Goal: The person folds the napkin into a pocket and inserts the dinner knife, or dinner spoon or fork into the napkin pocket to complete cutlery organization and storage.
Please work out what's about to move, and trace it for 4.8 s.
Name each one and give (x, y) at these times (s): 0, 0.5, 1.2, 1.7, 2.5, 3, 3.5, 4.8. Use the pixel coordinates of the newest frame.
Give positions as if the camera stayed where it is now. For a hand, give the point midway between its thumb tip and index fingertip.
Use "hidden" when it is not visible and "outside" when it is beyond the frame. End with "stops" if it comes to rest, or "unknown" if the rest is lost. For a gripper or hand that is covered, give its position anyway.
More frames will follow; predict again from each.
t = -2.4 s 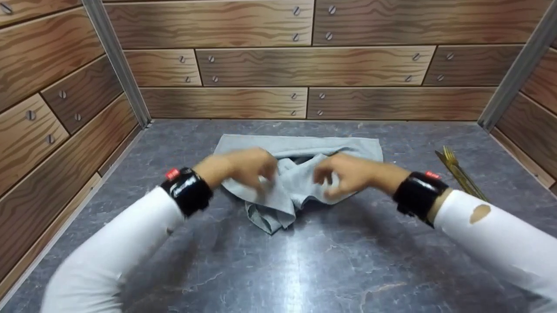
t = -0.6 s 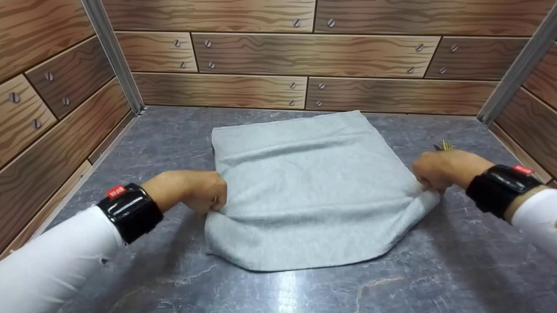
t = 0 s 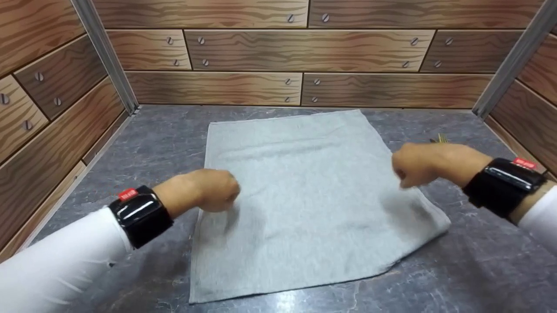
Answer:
light gray cloth napkin: (306, 200) (305, 199) (302, 192) (302, 192) (298, 190) (303, 199) (310, 217) (312, 218)
left hand: (233, 211) (249, 205) (241, 193) (244, 198) (264, 190) (273, 200) (295, 209) (272, 169)
right hand: (414, 190) (422, 205) (429, 225) (413, 197) (339, 177) (347, 188) (349, 206) (352, 166)

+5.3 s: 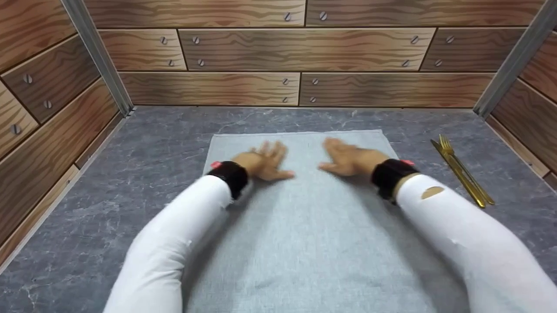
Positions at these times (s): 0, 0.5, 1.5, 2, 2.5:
left hand: (295, 164) (282, 154) unknown
right hand: (330, 157) (339, 149) (322, 155) (356, 154) (313, 173)

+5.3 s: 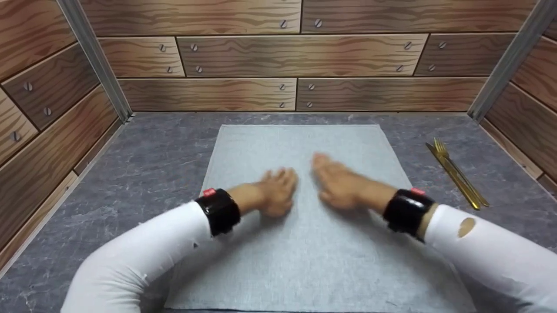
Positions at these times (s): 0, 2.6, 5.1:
light gray cloth napkin: (309, 209) (308, 190) (311, 219)
right hand: (328, 177) (341, 210) (354, 196)

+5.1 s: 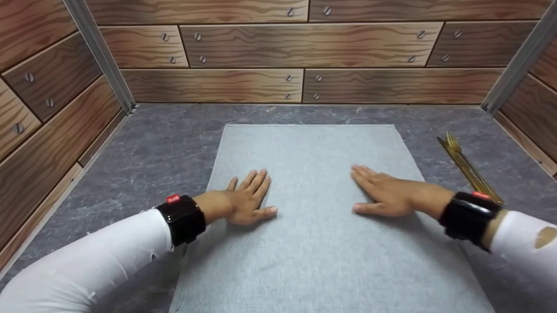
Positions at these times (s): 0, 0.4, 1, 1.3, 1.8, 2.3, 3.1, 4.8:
light gray cloth napkin: (317, 214) (318, 213) (318, 213) (319, 212) (316, 212) (317, 193) (318, 206) hidden
right hand: (361, 192) (394, 172) (390, 137) (391, 141) (394, 134) (396, 113) (411, 168) unknown

